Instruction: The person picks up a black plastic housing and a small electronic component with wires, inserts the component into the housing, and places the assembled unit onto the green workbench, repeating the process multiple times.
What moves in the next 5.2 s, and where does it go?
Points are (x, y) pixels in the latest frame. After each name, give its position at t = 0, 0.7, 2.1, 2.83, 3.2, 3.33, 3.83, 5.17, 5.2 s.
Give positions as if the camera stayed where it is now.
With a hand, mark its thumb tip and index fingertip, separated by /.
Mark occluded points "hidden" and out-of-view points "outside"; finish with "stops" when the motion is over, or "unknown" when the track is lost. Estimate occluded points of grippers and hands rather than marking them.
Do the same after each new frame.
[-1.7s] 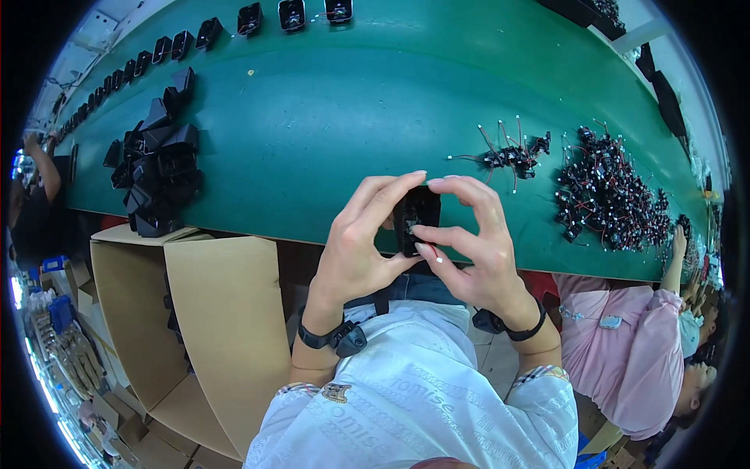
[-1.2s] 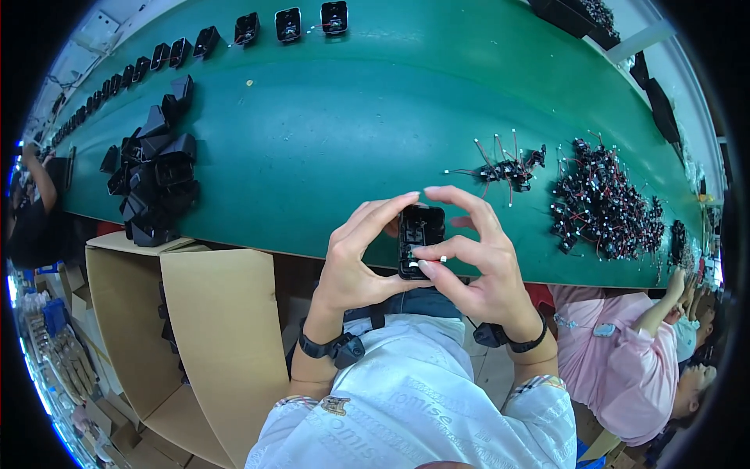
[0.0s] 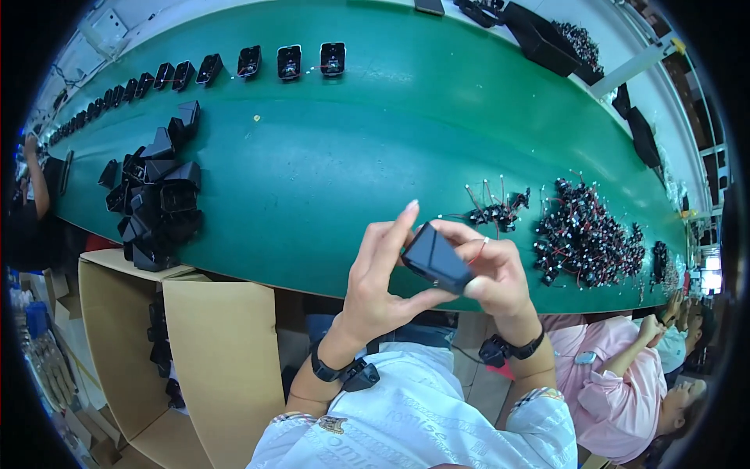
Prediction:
black plastic housing: (437, 259) (362, 60) (356, 69) (356, 69) (356, 69) (356, 69) hidden hidden hidden
black plastic housing: (183, 176) (183, 176) (214, 183) (385, 257) (365, 250) (375, 242) (409, 253) (418, 281) (419, 280)
small wired electronic component: hidden hidden hidden hidden (447, 218) (453, 212) (443, 265) (421, 296) (421, 296)
small wired electronic component: hidden hidden hidden (439, 239) (421, 209) (405, 194) stops
small bunch of wired components: (498, 213) (498, 213) (468, 236) (493, 212) (483, 215) stops
left hand: (444, 291)/(419, 212) (385, 236)/(382, 223) (262, 187)/(241, 163) (384, 271)/(380, 230) (383, 256)/(358, 217) (383, 258)/(370, 216) (390, 258)/(391, 239) (398, 286)/(411, 238) (400, 285)/(413, 238)
right hand: (466, 292)/(445, 257) (371, 88)/(378, 73) (469, 237)/(473, 215) (453, 240)/(444, 227) (440, 220)/(440, 199) (446, 220)/(443, 201) (440, 273)/(438, 255) (439, 296)/(441, 295) (439, 299)/(439, 297)

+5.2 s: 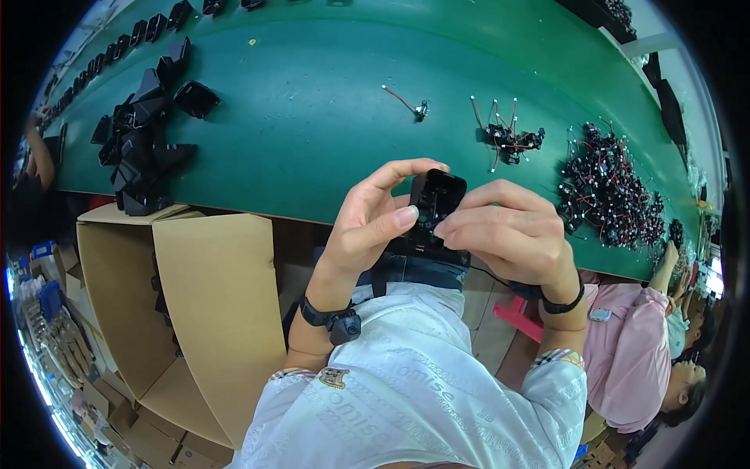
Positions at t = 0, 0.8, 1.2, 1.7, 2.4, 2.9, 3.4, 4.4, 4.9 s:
black plastic housing: (435, 209) (423, 196) (429, 198) (425, 199) (415, 195) (408, 192) (400, 195) (412, 196) (402, 193)
small wired electronic component: (436, 227) (436, 224) (429, 210) (424, 209) (419, 209) (422, 208) (407, 211) (415, 210) (403, 201)
left hand: (412, 213)/(429, 160) (412, 224)/(399, 152) (412, 212)/(411, 157) (408, 207)/(408, 158) (411, 226)/(387, 154) (410, 221)/(382, 153) (397, 213)/(386, 151) (403, 208)/(401, 156) (386, 206)/(394, 150)
right hand: (457, 233)/(458, 230) (444, 226)/(453, 223) (457, 230)/(454, 227) (444, 221)/(438, 209) (437, 215)/(437, 203) (454, 233)/(450, 216) (424, 218)/(441, 211) (435, 216)/(427, 213) (420, 236)/(421, 204)

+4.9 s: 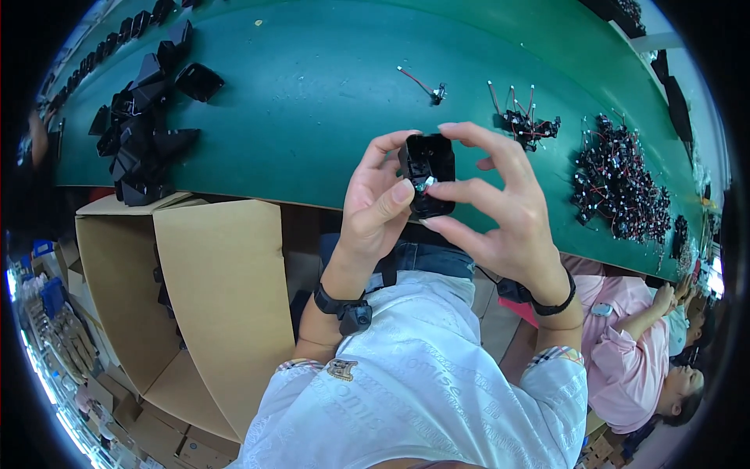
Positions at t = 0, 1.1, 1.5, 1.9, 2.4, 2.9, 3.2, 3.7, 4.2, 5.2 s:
black plastic housing: (429, 176) outside outside stops
black plastic housing: (199, 82) (204, 82) (231, 71) (355, 91) (424, 8) (465, 41) (464, 48) (471, 58) (472, 55) outside
small wired electronic component: (437, 95) (437, 95) (437, 95) (443, 112) (496, 50) (490, 52) (495, 63) (479, 74) (468, 73) hidden
left hand: (409, 189)/(413, 134) (243, 65)/(190, 59) (257, 69)/(220, 44) (381, 100)/(335, 54) (456, 51)/outside (455, 74)/(464, 8) (447, 86)/(479, 38) (442, 84)/(468, 55) (432, 77)/(463, 59) outside
right hand: (440, 223)/(443, 189) outside (403, 42)/(410, 19) (441, 116)/(438, 107) (498, 59)/(491, 43) (495, 64)/(497, 51) (499, 71)/(500, 58) (485, 80)/(491, 70) (482, 106)/(491, 69) outside

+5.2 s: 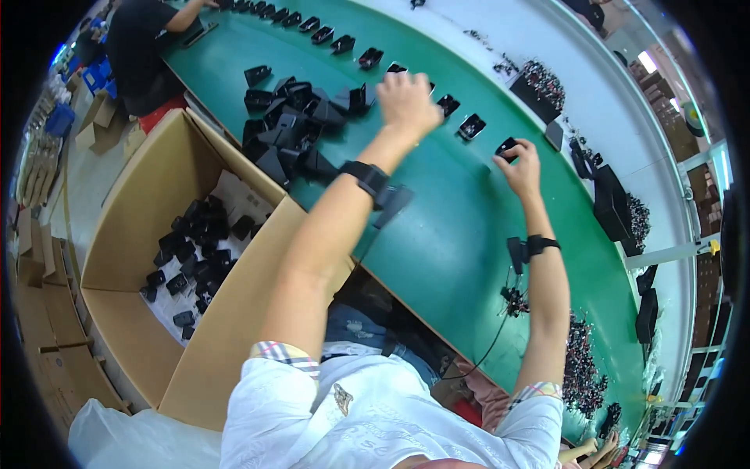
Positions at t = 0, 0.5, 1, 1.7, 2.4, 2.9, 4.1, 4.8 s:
black plastic housing: (507, 150) (491, 153) (472, 136) stops
black plastic housing: hidden hidden (474, 127) (500, 242) (519, 258) (521, 261) (521, 262) (516, 227)
small bunch of wired components: (514, 301) (514, 301) (514, 301) (498, 280) (507, 291) stops
left hand: (428, 108)/(422, 87) (365, 110)/(363, 88) (474, 149)/(470, 115) (488, 256)/(509, 220) (498, 280)/(521, 239) (500, 282)/(526, 246) (505, 288)/(525, 246) (516, 256)/(521, 209)
right hand: (496, 161)/(508, 159) (478, 162)/(490, 158) (514, 271)/(523, 259) (507, 277)/(509, 265) (518, 278)/(524, 272) (509, 281)/(515, 280) (503, 293)/(513, 275) (520, 249)/(516, 240)

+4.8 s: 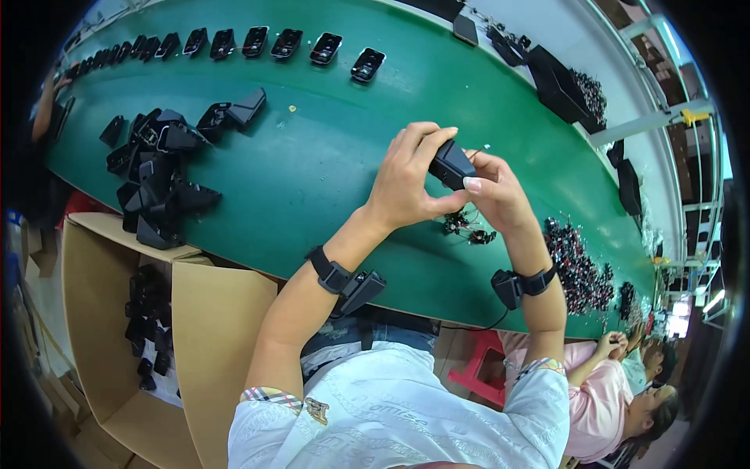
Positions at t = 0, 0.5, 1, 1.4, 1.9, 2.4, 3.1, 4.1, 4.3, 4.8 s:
black plastic housing: (451, 165) (442, 181) (435, 179) (444, 107) (394, 77) (399, 68) stops
black plastic housing: (246, 108) (246, 108) (246, 108) (246, 108) (246, 108) (252, 109) (377, 137) (416, 152) stops
small bunch of wired components: (466, 227) (466, 227) (466, 227) (466, 227) (466, 227) (457, 214) (442, 232) (417, 221) stops
left hand: (465, 194)/(452, 134) (463, 201)/(457, 156) (456, 194)/(449, 154) (457, 176)/(433, 119) (419, 167)/(412, 147) (298, 103)/(272, 88) (396, 155)/(377, 102) (433, 177)/(414, 123) (431, 177)/(418, 123) (438, 182)/(420, 126)
right hand: (466, 186)/(458, 174) (466, 203)/(446, 186) (462, 192)/(452, 175) (440, 134)/(453, 125) (387, 91)/(398, 71) (457, 219)/(468, 192) (454, 245)/(467, 230) (457, 214)/(466, 203) (463, 216)/(459, 202) (463, 207)/(463, 200)

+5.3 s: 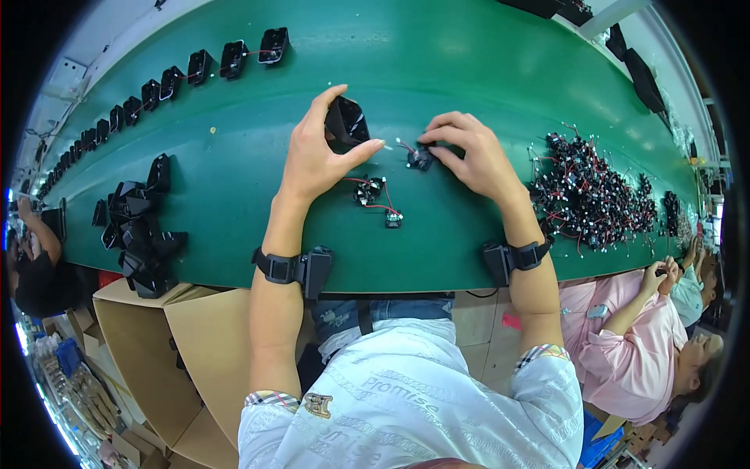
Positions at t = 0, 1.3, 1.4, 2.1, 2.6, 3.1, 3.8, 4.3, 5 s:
black plastic housing: (346, 124) (383, 141) (385, 142) (396, 153) (395, 155) (394, 162) (400, 175) (405, 163) (396, 164)
small wired electronic component: (424, 152) (424, 152) (422, 149) (414, 168) (394, 171) (396, 180) (413, 189) (401, 176) (414, 181)
left hand: (380, 144)/(342, 88) (413, 182)/(391, 103) (412, 181)/(390, 102) (415, 206)/(406, 109) (421, 205)/(406, 113) (421, 211)/(415, 119) (420, 225)/(423, 138) (429, 216)/(413, 114) (429, 196)/(412, 113)
right hand: (440, 147)/(426, 129) (435, 138)/(425, 135) (432, 143)/(419, 134) (425, 175)/(429, 161) (410, 175)/(409, 164) (407, 185)/(409, 172) (424, 196)/(429, 190) (418, 183)/(422, 171) (409, 210)/(412, 168)

